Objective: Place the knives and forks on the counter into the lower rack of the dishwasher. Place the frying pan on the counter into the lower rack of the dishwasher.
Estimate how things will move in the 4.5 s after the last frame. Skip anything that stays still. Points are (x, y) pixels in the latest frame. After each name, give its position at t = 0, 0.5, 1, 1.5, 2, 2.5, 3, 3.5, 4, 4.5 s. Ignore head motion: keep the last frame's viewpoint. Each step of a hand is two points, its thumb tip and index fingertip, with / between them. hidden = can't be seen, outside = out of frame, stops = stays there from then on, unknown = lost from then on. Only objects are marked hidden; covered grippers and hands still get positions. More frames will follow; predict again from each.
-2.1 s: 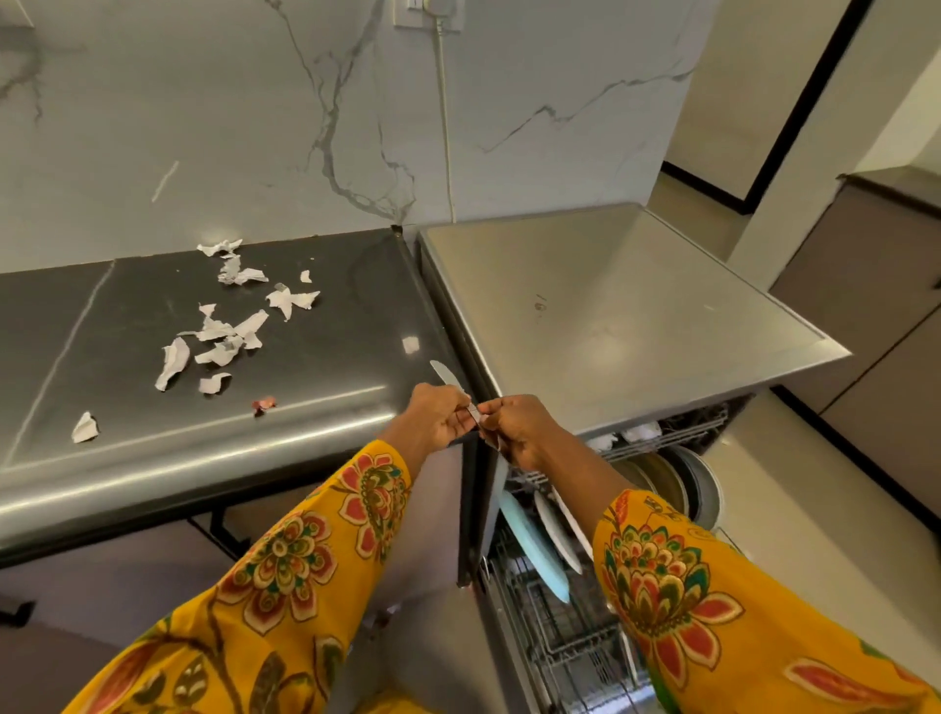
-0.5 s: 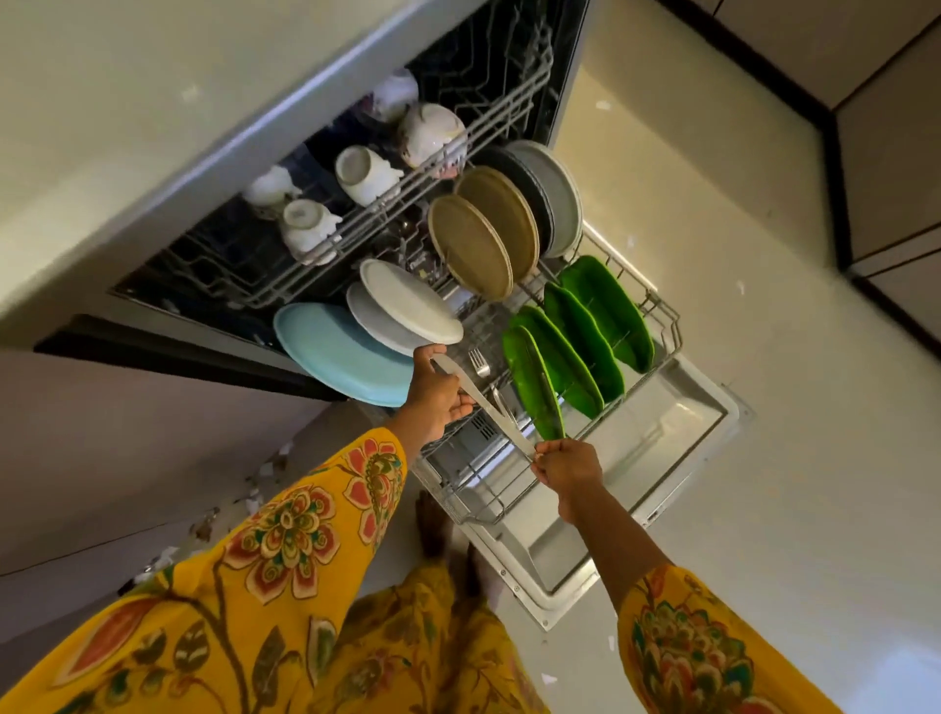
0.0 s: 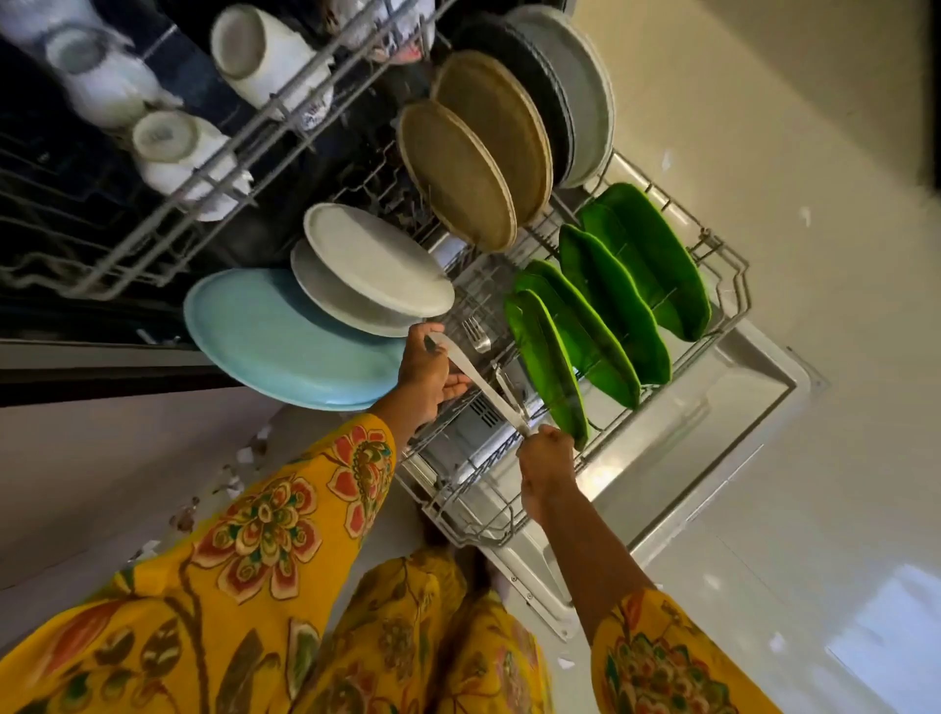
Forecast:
left hand: (438, 346)/(444, 329) (460, 344)/(467, 331) (464, 352)/(461, 334) (457, 358)/(441, 347) (421, 347)/(433, 340) outside unknown

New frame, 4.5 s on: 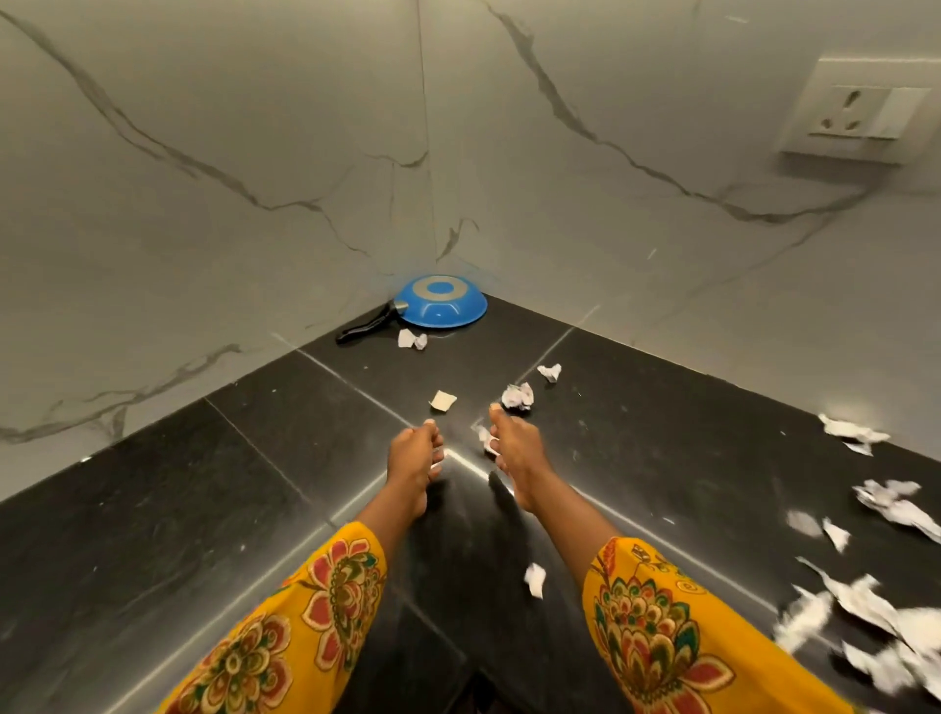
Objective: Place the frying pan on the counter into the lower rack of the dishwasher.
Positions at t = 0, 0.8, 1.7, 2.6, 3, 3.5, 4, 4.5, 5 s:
blue frying pan: (438, 300) (438, 300) (472, 314) (789, 504) outside outside hidden hidden hidden
left hand: (432, 424)/(441, 433) (385, 325)/(378, 321) (420, 372)/(405, 377) (702, 710)/(706, 703) (750, 627)/(776, 654) outside unknown
right hand: (490, 404)/(482, 429) (449, 331)/(453, 332) (465, 357)/(461, 363) (779, 567)/(730, 595) outside unknown

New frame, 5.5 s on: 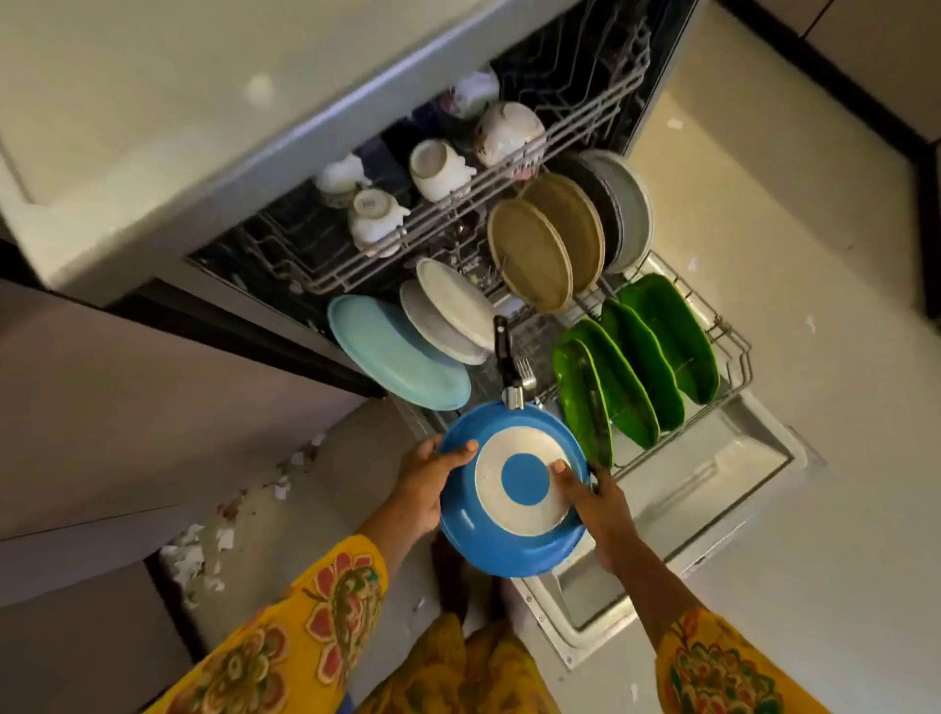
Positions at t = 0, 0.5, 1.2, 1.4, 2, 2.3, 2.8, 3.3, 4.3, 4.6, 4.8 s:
blue frying pan: (515, 486) (519, 438) (514, 424) (514, 425) (511, 429) (508, 435) (522, 446) (482, 341) stops
lower wire dishwasher rack: (541, 368) (541, 368) (541, 368) (541, 368) (541, 368) (541, 368) (541, 368) (541, 368) (511, 297) (492, 272) (478, 259)
left hand: (479, 451)/(474, 445) (496, 413)/(492, 405) (499, 413)/(492, 403) (499, 412)/(487, 401) (502, 439)/(465, 424) (504, 440)/(467, 429) (532, 470)/(524, 479) (611, 460)/(613, 470) (564, 391)/(562, 399) (535, 356)/(529, 364) (518, 336)/(513, 344)
right hand: (555, 463)/(567, 462) (542, 432)/(571, 444) (524, 444)/(551, 444) (526, 451)/(556, 447) (537, 458)/(558, 450) (565, 464)/(576, 468) (600, 465)/(600, 476) (653, 433)/(658, 440) (597, 368)/(599, 370) (566, 332)/(571, 334) (551, 313)/(555, 316)

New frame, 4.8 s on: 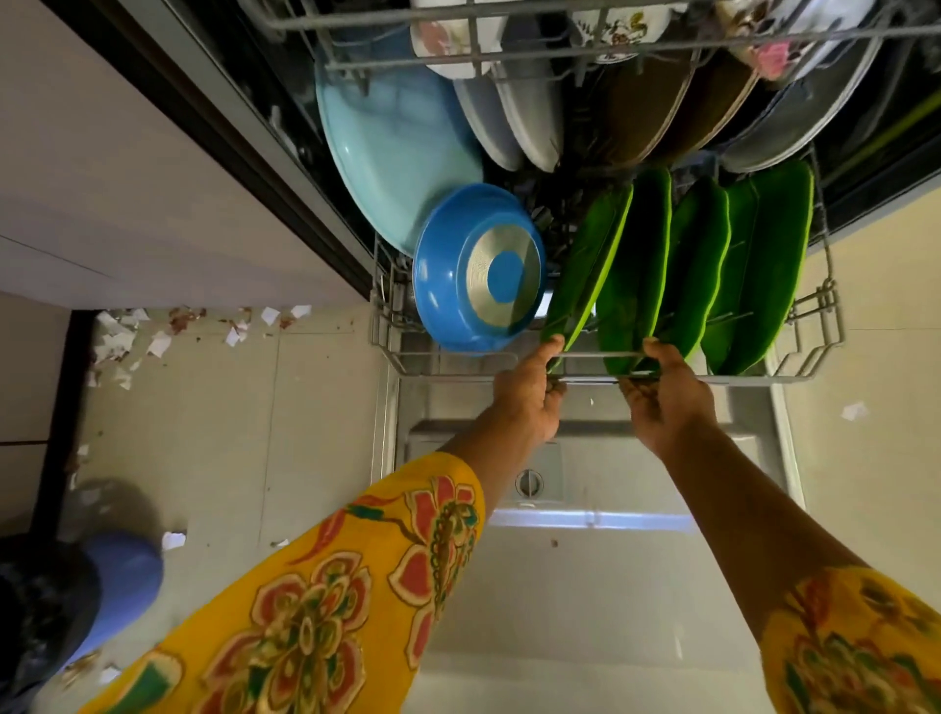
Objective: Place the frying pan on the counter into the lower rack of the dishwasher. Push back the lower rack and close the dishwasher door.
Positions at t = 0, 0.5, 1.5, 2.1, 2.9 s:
lower wire dishwasher rack: (591, 203) (584, 162) (581, 136) (597, 164) hidden
stainless steel dishwasher door: (595, 552) (595, 552) (595, 552) (595, 552) (589, 513)
left hand: (570, 342)/(557, 348) (564, 259)/(538, 290) (545, 193)/(544, 229) (512, 461)/(533, 482) outside
right hand: (638, 341)/(641, 350) (629, 263)/(633, 276) (648, 182)/(642, 217) (636, 457)/(611, 481) outside

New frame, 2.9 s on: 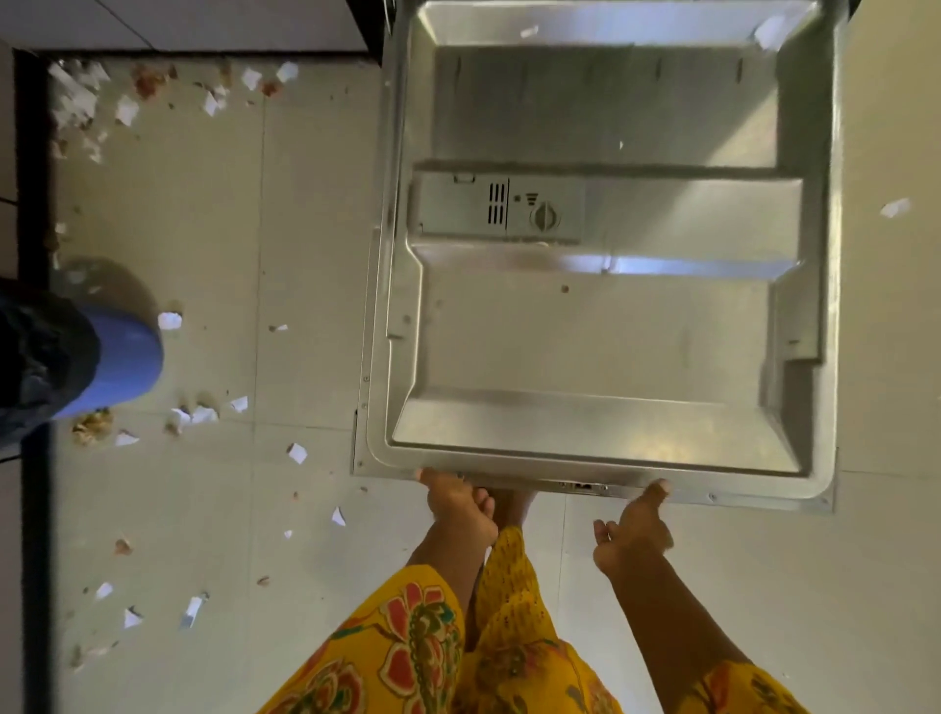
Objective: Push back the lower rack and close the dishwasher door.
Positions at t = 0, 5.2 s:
stainless steel dishwasher door: (603, 265) (618, 5)

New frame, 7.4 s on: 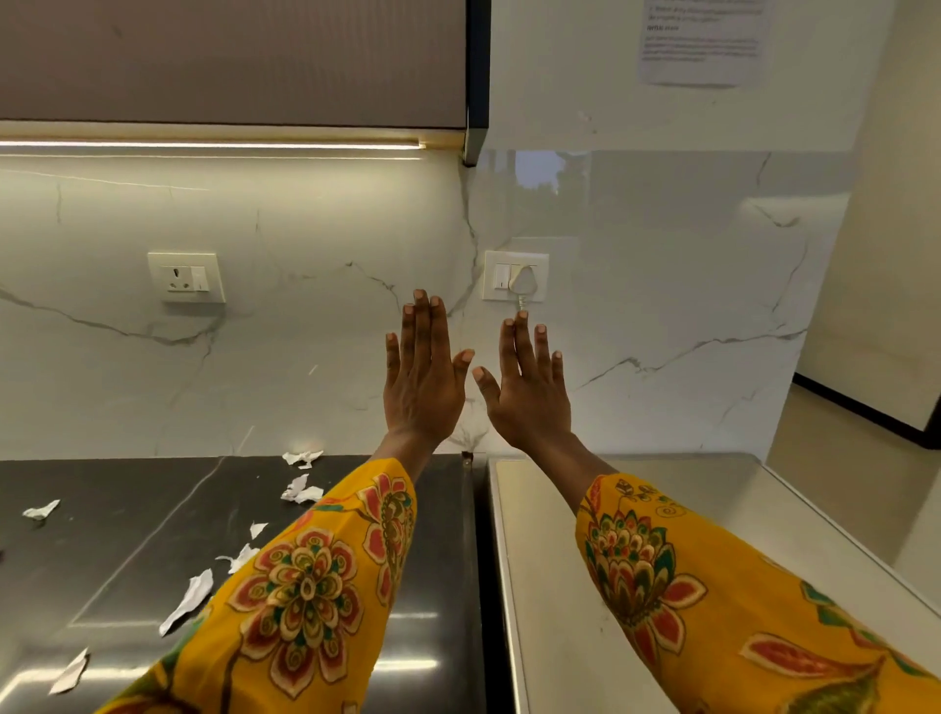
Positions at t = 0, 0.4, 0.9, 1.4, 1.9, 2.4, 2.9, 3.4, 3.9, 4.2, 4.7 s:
left hand: (462, 345)/(426, 295) (485, 323)/(452, 275) (471, 306)/(442, 265) (442, 334)/(418, 297) (446, 363)/(419, 328) (454, 444)/(417, 408) (457, 621)/(420, 556) outside/(478, 712) outside outside outside
right hand: (479, 371)/(511, 319) (488, 335)/(522, 290) (480, 315)/(504, 282) (473, 318)/(492, 288) (487, 351)/(504, 315) (478, 443)/(501, 401) (500, 619)/(527, 556) outside outside outside outside

